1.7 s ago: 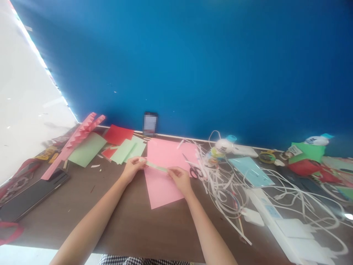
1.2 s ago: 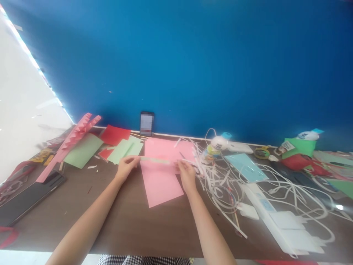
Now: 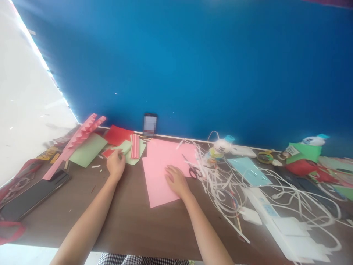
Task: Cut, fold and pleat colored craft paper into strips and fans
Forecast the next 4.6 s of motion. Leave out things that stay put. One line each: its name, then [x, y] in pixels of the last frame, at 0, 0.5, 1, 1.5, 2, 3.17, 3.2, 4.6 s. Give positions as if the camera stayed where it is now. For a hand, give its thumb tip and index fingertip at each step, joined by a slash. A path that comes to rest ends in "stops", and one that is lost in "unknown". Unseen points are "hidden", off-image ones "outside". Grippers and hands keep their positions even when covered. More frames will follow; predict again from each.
light green paper sheet: [123, 149] [121, 150] [164, 162] [165, 160] [161, 156] [162, 160] [162, 160] [161, 163]
left hand: [121, 157]/[122, 150] [119, 153]/[117, 153] [154, 172]/[160, 173] [151, 165]/[151, 161] [150, 164]/[149, 158] [151, 165]/[150, 167] [151, 165]/[149, 167] [156, 169]/[152, 161]
right hand: [168, 175]/[164, 169] [168, 175]/[164, 169] [172, 168]/[174, 161] [173, 167]/[177, 161] [175, 167]/[178, 161] [172, 167]/[173, 170] [172, 167]/[173, 170] [167, 169]/[168, 167]

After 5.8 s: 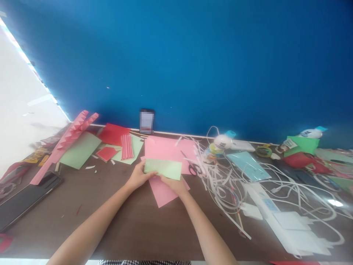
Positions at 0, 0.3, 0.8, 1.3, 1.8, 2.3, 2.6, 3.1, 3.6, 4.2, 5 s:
light green paper sheet: [163, 169] [158, 162] [155, 165] [156, 172] [157, 169] [160, 170] [159, 167] [159, 169] [171, 161] [159, 164] [161, 164]
left hand: [156, 172]/[155, 163] [152, 167]/[149, 159] [152, 168]/[147, 153] [152, 171]/[154, 173] [149, 170]/[154, 171] [148, 169]/[153, 171] [146, 167]/[151, 169] [150, 172]/[155, 172] [144, 165]/[147, 166] [152, 169]/[157, 165] [153, 171]/[156, 171]
right hand: [161, 175]/[160, 168] [169, 170]/[169, 172] [163, 172]/[158, 169] [162, 174]/[160, 177] [165, 172]/[161, 169] [173, 171]/[170, 174] [173, 169]/[171, 165] [170, 171]/[163, 172] [183, 166]/[177, 165] [161, 172]/[158, 170] [163, 174]/[159, 175]

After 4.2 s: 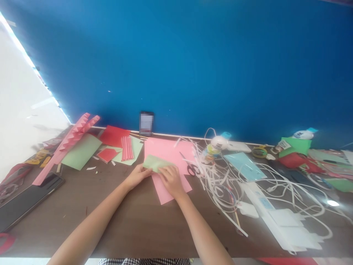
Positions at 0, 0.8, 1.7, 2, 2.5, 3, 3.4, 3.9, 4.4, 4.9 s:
light green paper sheet: [158, 164] [161, 165] [159, 166] [159, 168] [160, 162] [160, 165] [159, 162] [156, 160] [158, 160] [157, 172]
left hand: [152, 169]/[157, 165] [153, 171]/[155, 171] [151, 171]/[154, 171] [148, 171]/[151, 174] [145, 161]/[146, 155] [150, 169]/[153, 162] [147, 169]/[151, 159] [144, 163]/[147, 157] [151, 170]/[150, 154] [148, 169]/[151, 165]
right hand: [160, 173]/[158, 170] [163, 174]/[159, 175] [163, 172]/[160, 174] [167, 172]/[164, 174] [169, 172]/[164, 171] [160, 176]/[161, 174] [165, 171]/[163, 172] [170, 169]/[166, 171] [172, 166]/[175, 164] [174, 165]/[173, 161]

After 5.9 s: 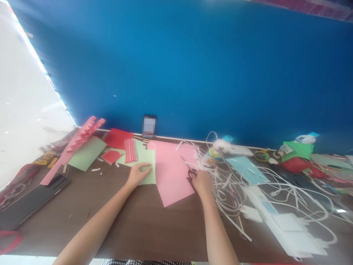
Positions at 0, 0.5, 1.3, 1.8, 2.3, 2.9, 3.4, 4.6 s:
light green paper sheet: [145, 166] [144, 157] [145, 157] [152, 156] [168, 173] [158, 170] [149, 158] [163, 173]
black-handled scissors: [191, 170] [191, 166] [193, 167] [184, 168] [171, 176] [167, 177] [182, 170] [185, 166]
left hand: [150, 169]/[151, 167] [148, 167]/[146, 158] [147, 169]/[147, 166] [156, 174]/[155, 161] [163, 184]/[165, 186] [154, 174]/[159, 172] [152, 170]/[155, 164] [159, 178]/[162, 171]
right hand: [193, 173]/[195, 173] [189, 163]/[188, 162] [193, 164]/[190, 167] [186, 165]/[179, 167] [170, 179]/[166, 185] [171, 175]/[173, 174] [172, 170]/[176, 168] [175, 168]/[178, 170]

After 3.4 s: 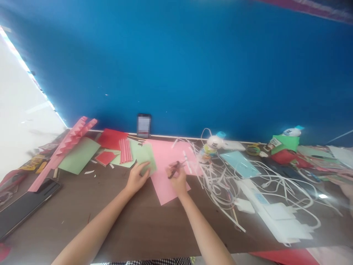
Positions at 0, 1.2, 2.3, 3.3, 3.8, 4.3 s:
light green paper sheet: [144, 158] [158, 171] [146, 150] [149, 149] stops
black-handled scissors: [176, 168] [180, 164] [173, 169] [168, 171] stops
left hand: [147, 169]/[150, 163] [155, 177]/[157, 170] [150, 158]/[146, 148] [151, 158]/[146, 148] [152, 159]/[148, 149] [152, 158]/[143, 147]
right hand: [167, 168]/[171, 166] [170, 166]/[173, 167] [172, 168]/[171, 179] stops

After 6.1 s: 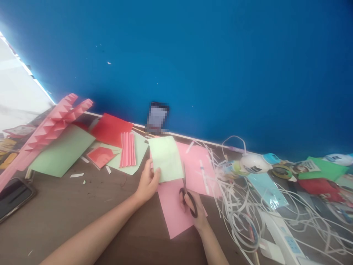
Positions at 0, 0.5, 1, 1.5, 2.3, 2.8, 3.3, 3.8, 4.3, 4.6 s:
light green paper sheet: [166, 159] [165, 159] [166, 159] [166, 160] [165, 159] [164, 159] [164, 158] [163, 158] [171, 181] [179, 189]
black-handled scissors: [185, 191] [185, 191] [185, 191] [184, 190] [184, 190] [184, 190] [187, 188] [207, 188] [202, 189] [212, 191]
left hand: [159, 167]/[159, 159] [158, 167]/[157, 158] [159, 168]/[159, 160] [159, 167]/[159, 159] [158, 166]/[158, 159] [158, 166]/[158, 158] [157, 165]/[156, 157] [157, 166]/[157, 157] [163, 185]/[164, 171] [168, 193]/[170, 178]
right hand: [184, 192]/[183, 204] [183, 193]/[184, 204] [184, 192]/[183, 204] [184, 192]/[183, 204] [181, 191]/[185, 205] [180, 191]/[186, 204] [183, 189]/[187, 203] [199, 185]/[199, 181] [198, 187]/[198, 184] [200, 189]/[200, 189]

